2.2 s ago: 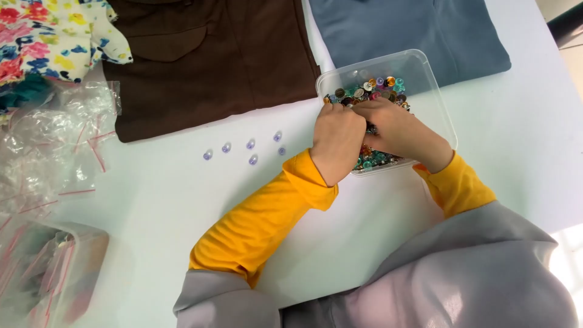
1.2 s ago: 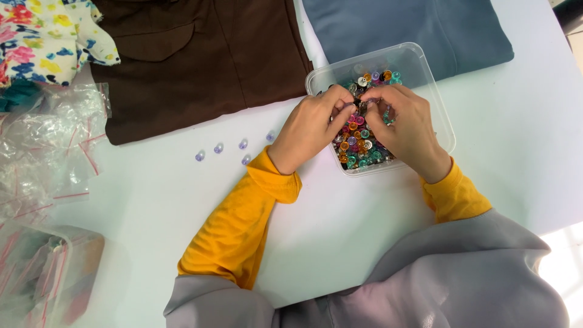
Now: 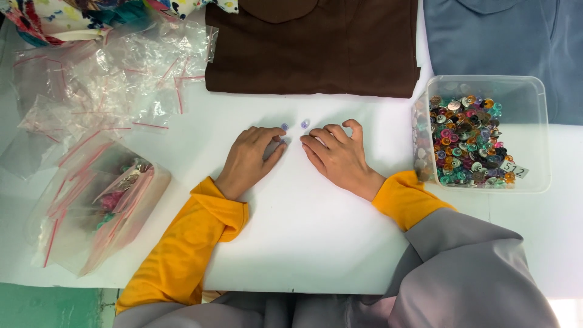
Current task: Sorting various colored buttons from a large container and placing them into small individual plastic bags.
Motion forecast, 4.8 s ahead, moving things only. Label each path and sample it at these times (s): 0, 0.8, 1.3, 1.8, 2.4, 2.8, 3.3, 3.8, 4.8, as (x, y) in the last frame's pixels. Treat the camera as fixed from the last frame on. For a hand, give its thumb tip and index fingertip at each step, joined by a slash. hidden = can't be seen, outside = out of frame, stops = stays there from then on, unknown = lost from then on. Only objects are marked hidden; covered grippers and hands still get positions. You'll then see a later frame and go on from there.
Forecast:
left hand: (282, 144)/(284, 134) (283, 148)/(282, 136) (187, 127)/(167, 104) (235, 146)/(219, 113) (459, 176)/(461, 148) (437, 146)/(444, 125) (450, 126)/(452, 123) (455, 123)/(465, 113) (495, 124)/(516, 107)
right hand: (304, 143)/(305, 141) (302, 148)/(301, 141) (215, 154)/(197, 133) (233, 144)/(214, 122) (469, 155)/(474, 135) (470, 155)/(476, 115) (500, 138)/(497, 117) (513, 133)/(512, 112) (527, 119)/(520, 108)

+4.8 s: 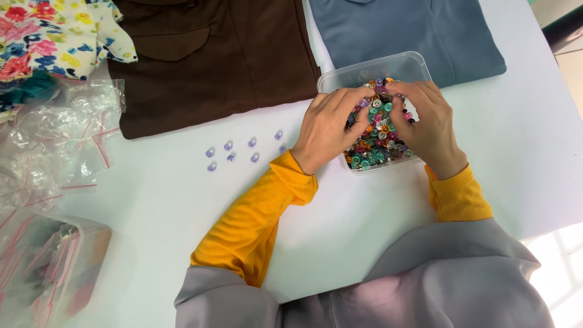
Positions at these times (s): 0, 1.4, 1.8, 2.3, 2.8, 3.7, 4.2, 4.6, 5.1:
small clear zip bag: hidden hidden hidden hidden hidden hidden (79, 184) (87, 179) (110, 197)
purple button: (363, 103) (181, 175) (179, 173) (179, 173) (179, 173) (179, 173) (179, 173) (179, 173) hidden
left hand: (366, 109)/(373, 92) (184, 180)/(176, 171) (183, 179)/(171, 168) (204, 173)/(198, 168) (204, 176)/(194, 166) (140, 214)/(115, 198) (138, 174)/(128, 155) (126, 173)/(119, 164) (162, 187)/(150, 187)
right hand: (397, 97)/(385, 89) (178, 159)/(173, 155) (224, 160)/(225, 153) (219, 167)/(221, 160) (237, 166)/(238, 153) (196, 217)/(183, 205) (81, 189)/(89, 168) (109, 170)/(104, 162) (145, 191)/(131, 180)

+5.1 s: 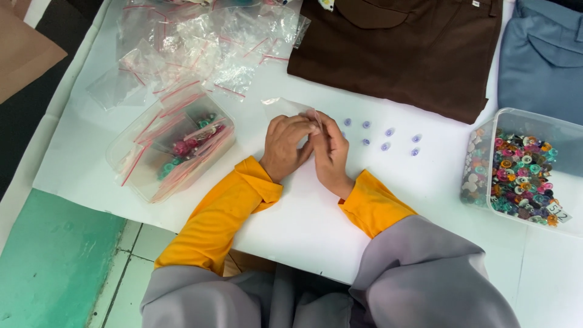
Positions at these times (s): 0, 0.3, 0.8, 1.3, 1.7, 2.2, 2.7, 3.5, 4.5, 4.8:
small clear zip bag: (291, 117) (337, 137) (338, 130) (343, 133) (347, 136) (356, 134) (349, 135) (354, 128) (344, 132) (340, 127)
left hand: (315, 131)/(316, 126) (353, 143)/(354, 126) (348, 143)/(354, 118) (347, 138)/(353, 115) (342, 133)/(355, 125) (346, 133)/(353, 131) (344, 134)/(341, 135) (352, 135)/(361, 110) (348, 147)/(345, 104) (348, 142)/(340, 100)
right hand: (318, 127)/(310, 112) (358, 133)/(344, 125) (353, 135)/(363, 130) (350, 139)/(358, 133) (352, 138)/(358, 134) (358, 136)/(366, 132) (355, 136)/(361, 136) (357, 132)/(360, 134) (356, 136)/(354, 142) (364, 136)/(357, 132)

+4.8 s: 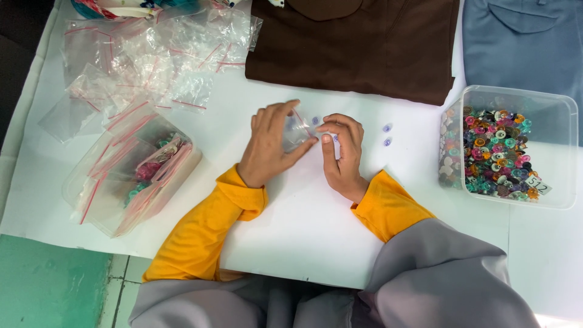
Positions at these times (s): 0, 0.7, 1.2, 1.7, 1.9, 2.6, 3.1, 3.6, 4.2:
small clear zip bag: (299, 130) (256, 119) (280, 141) (281, 148) (282, 149) (312, 101) (319, 96) (317, 100) (286, 134)
left hand: (313, 142)/(297, 101) (231, 92)/(274, 84) (274, 117)/(306, 124) (278, 126)/(305, 135) (278, 124)/(306, 136) (299, 122)/(311, 115) (300, 129)/(307, 113) (277, 111)/(283, 103) (302, 137)/(291, 105)
right hand: (326, 135)/(319, 132) (299, 142)/(292, 141) (311, 119)/(304, 105) (301, 139)/(296, 126) (300, 140)/(300, 141) (337, 99)/(339, 103) (346, 91)/(343, 92) (347, 99)/(345, 96) (297, 132)/(294, 132)

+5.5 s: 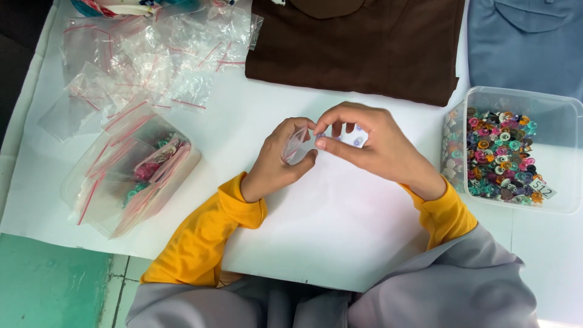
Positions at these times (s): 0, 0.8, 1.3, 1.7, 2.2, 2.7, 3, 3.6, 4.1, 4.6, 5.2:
small clear zip bag: (297, 146) (304, 164) (304, 156) (309, 155) (300, 148) (288, 120) (303, 117) (336, 133) (322, 119) (323, 124) (340, 140)
purple button: hidden (359, 128) hidden hidden hidden hidden hidden hidden hidden (360, 114) hidden
purple button: (358, 141) (358, 141) (358, 141) (358, 141) (358, 141) (358, 141) (358, 141) (358, 141) (358, 141) (363, 119) hidden
purple button: (335, 140) (335, 140) (335, 140) (335, 140) (335, 140) (336, 128) (336, 122) hidden hidden hidden hidden
left hand: (314, 155)/(315, 127) (325, 170)/(321, 152) (320, 176)/(331, 147) (288, 133)/(327, 137) (285, 125)/(314, 128) (263, 98)/(292, 96) (280, 94)/(311, 95) (328, 105)/(346, 113) (305, 92)/(334, 96) (311, 100)/(334, 100) (326, 124)/(344, 128)
right hand: (318, 144)/(317, 135) (307, 160)/(298, 154) (314, 146)/(315, 149) (316, 134)/(318, 140) (309, 150)/(308, 141) (334, 142)/(328, 128) (333, 126)/(333, 125) (346, 114)/(339, 113) (353, 145)/(354, 129) (361, 116)/(361, 115) (358, 123)/(354, 124)

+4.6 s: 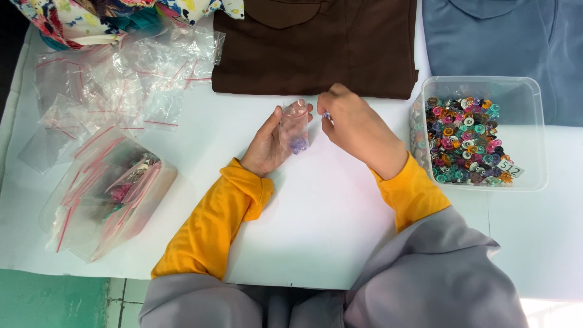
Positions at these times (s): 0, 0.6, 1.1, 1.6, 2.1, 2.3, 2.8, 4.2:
small clear zip bag: (294, 128) (308, 143) (296, 131) (302, 136) (300, 143) (298, 139) (282, 105) (306, 111)
left hand: (278, 106)/(303, 104) (295, 128)/(315, 130) (276, 107)/(308, 108) (286, 113)/(315, 116) (286, 120)/(312, 126) (277, 108)/(316, 118) (279, 105)/(292, 98) (310, 135)/(306, 125)
right hand: (328, 116)/(327, 116) (318, 125)/(315, 127) (359, 133)/(357, 129) (321, 106)/(323, 99) (304, 120)/(314, 134) (305, 128)/(305, 116) (300, 103)/(313, 83) (311, 122)/(313, 123)

